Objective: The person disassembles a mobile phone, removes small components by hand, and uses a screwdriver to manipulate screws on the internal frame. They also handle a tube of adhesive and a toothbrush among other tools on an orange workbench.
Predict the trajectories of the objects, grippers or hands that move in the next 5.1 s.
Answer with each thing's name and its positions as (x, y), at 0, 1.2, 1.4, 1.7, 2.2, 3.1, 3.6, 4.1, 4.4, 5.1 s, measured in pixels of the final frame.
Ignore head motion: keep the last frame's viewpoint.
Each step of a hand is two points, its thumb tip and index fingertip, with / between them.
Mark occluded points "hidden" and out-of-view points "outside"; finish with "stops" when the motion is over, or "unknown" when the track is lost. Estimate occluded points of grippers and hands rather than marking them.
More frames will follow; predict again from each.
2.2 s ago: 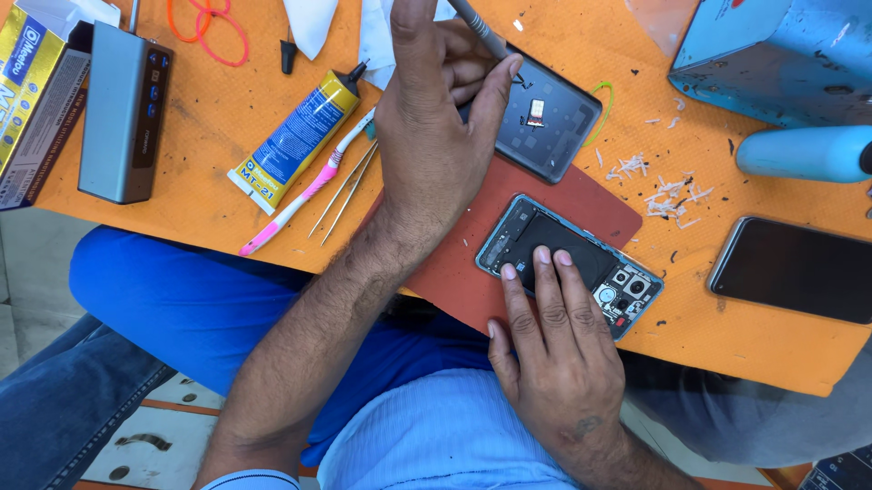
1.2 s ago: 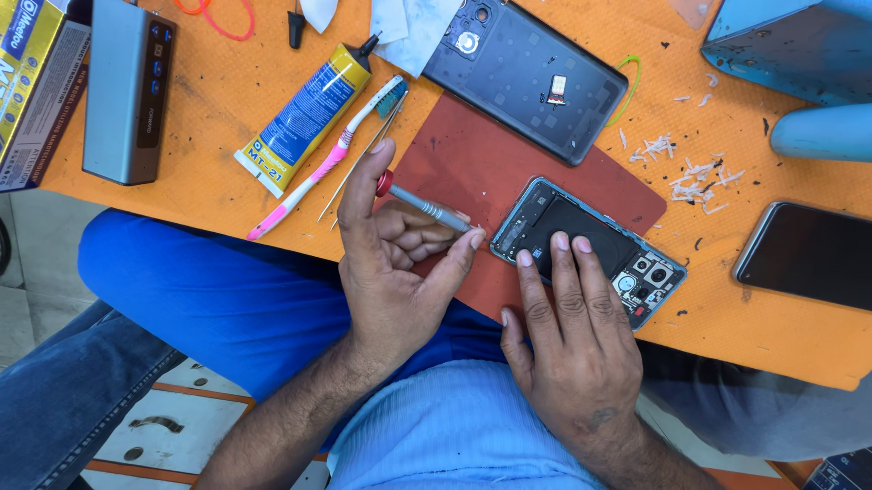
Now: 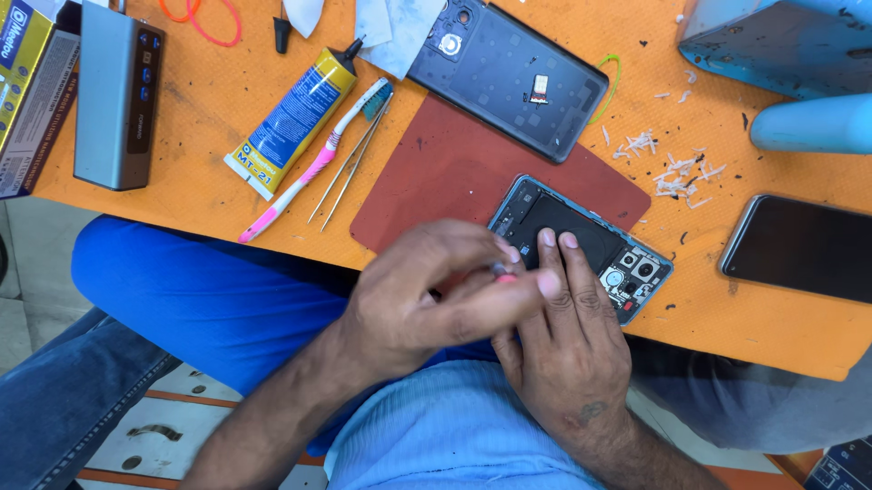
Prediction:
small screwdriver with red cap: (503, 272) (505, 270) (504, 280) (501, 280) (496, 276) outside (439, 154) (450, 172) (452, 176) hidden
left hand: (507, 295)/(552, 282) (501, 291)/(542, 284) (507, 291)/(552, 291) (503, 293)/(548, 297) (501, 291)/(537, 297) (519, 33)/outside (478, 185)/(376, 84) (483, 202)/(401, 119) (483, 207)/(402, 124) (541, 262)/(588, 234)

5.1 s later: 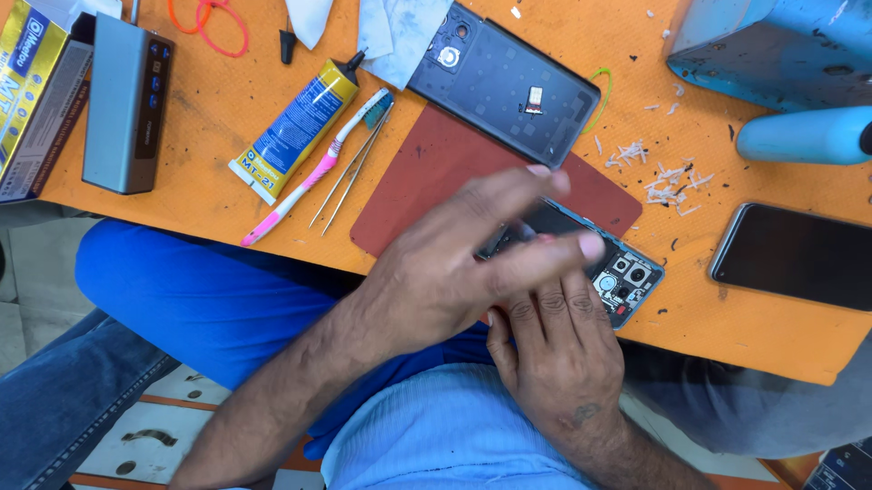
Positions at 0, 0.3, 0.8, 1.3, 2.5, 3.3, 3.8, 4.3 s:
small screwdriver with red cap: hidden hidden hidden (462, 122) (436, 205) (452, 214) (507, 247) hidden
left hand: (534, 265)/(576, 238) (516, 255)/(562, 219) (516, 229)/(559, 195) (504, 163)/(448, 68) (477, 219)/(390, 153) (482, 228)/(426, 175) (506, 277)/(536, 253) (504, 261)/(547, 226)

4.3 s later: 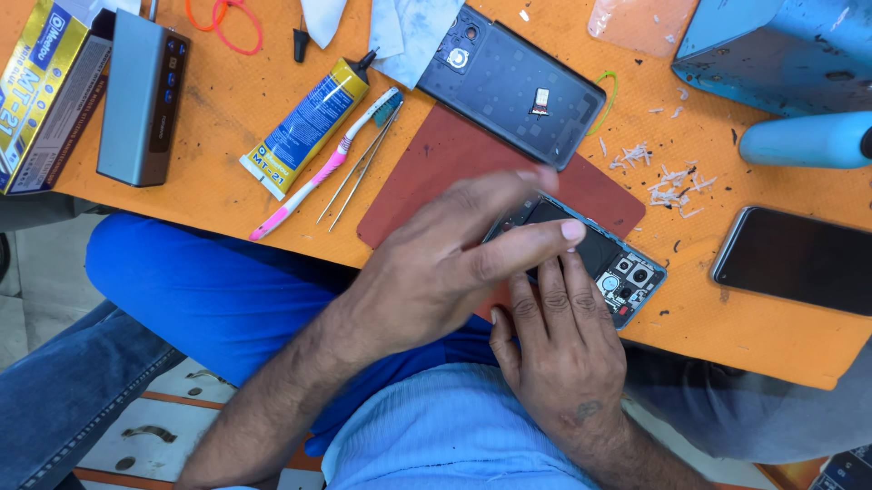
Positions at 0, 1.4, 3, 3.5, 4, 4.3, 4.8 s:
small screwdriver with red cap: hidden (506, 89) (471, 187) (475, 187) (491, 206) (518, 235) (557, 246)
left hand: (512, 259)/(557, 224) (524, 110)/(493, 24) (504, 214)/(430, 139) (510, 214)/(442, 143) (513, 222)/(470, 162) (527, 260)/(543, 232) (555, 278)/(612, 263)

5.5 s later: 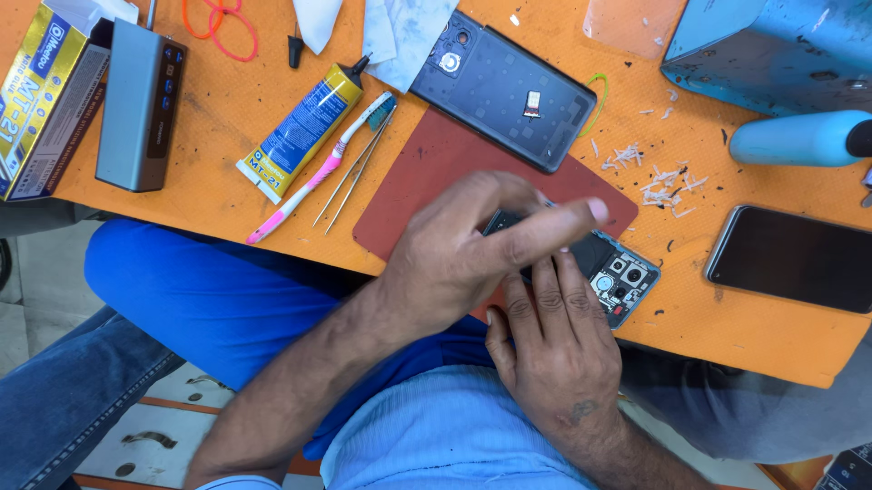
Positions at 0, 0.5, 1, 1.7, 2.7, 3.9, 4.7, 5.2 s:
left hand: (551, 248)/(603, 206) (545, 251)/(601, 211) (541, 251)/(594, 222) (523, 106)/(462, 1) (526, 113)/(477, 16) (527, 199)/(524, 156) (538, 206)/(602, 164) (537, 202)/(599, 153)

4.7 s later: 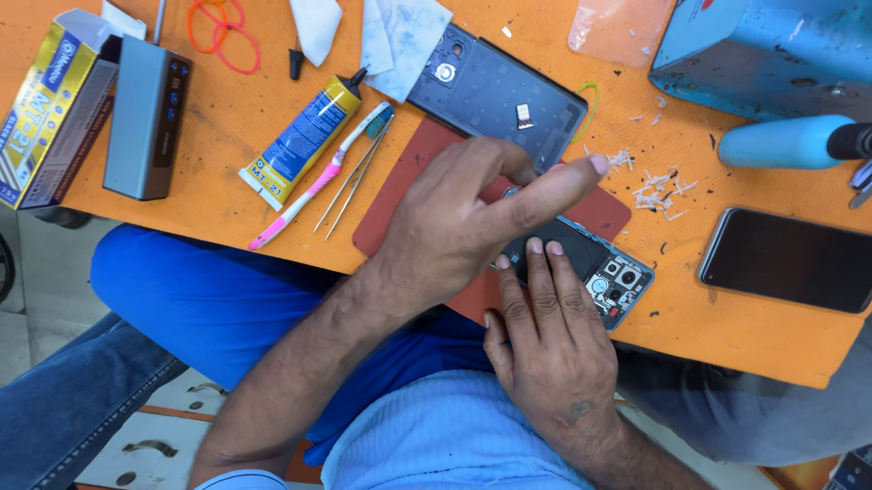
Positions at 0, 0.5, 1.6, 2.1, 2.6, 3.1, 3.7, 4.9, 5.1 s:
small screwdriver with red cap: hidden hidden (366, 190) (349, 206) stops
opened smartphone without back cover: (564, 263) (564, 263) (564, 263) (550, 263) (562, 259) (563, 261) (672, 290) (674, 232) (676, 222)
left hand: (532, 208)/(590, 167) (531, 204)/(587, 156) (366, 212)/(349, 215) (491, 306)/(507, 271) (542, 315)/(557, 273) (549, 301)/(563, 265) (594, 348)/(608, 292) (504, 132)/(506, 119) (502, 121)/(514, 97)
right hand: (490, 313)/(508, 264) (489, 314)/(504, 262) (522, 328)/(504, 263) (575, 347)/(635, 260) (590, 342)/(646, 249) (606, 334)/(635, 237) (618, 377)/(601, 308) (704, 279)/(671, 261) (703, 267)/(666, 247)

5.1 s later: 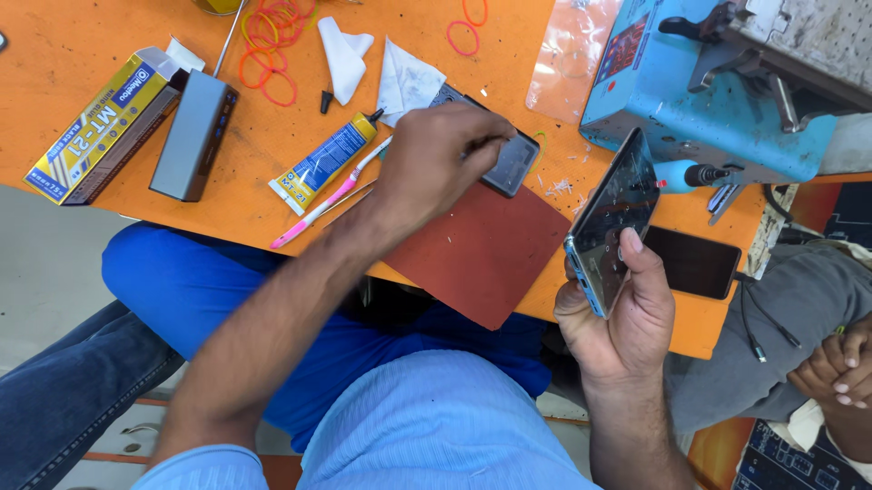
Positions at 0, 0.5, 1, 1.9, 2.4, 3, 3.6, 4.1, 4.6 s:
opened smartphone without back cover: (614, 222) (633, 205) (673, 221) (639, 223) (589, 226) (518, 262) (508, 250) (511, 253) (502, 256)
left hand: (498, 143)/(506, 128) (518, 241)/(511, 196) (509, 238)/(492, 199) (511, 259)/(514, 218) (458, 232)/(474, 181) (497, 246)/(500, 251) (459, 217)/(480, 245) (466, 223)/(487, 243) (479, 239)/(487, 242)
right hand: (634, 238)/(611, 223) (640, 226)/(615, 213) (640, 246)/(622, 217) (623, 250)/(605, 221) (568, 263)/(555, 244) (545, 288)/(511, 282) (519, 305)/(512, 249) (523, 308)/(517, 252) (542, 291)/(532, 253)

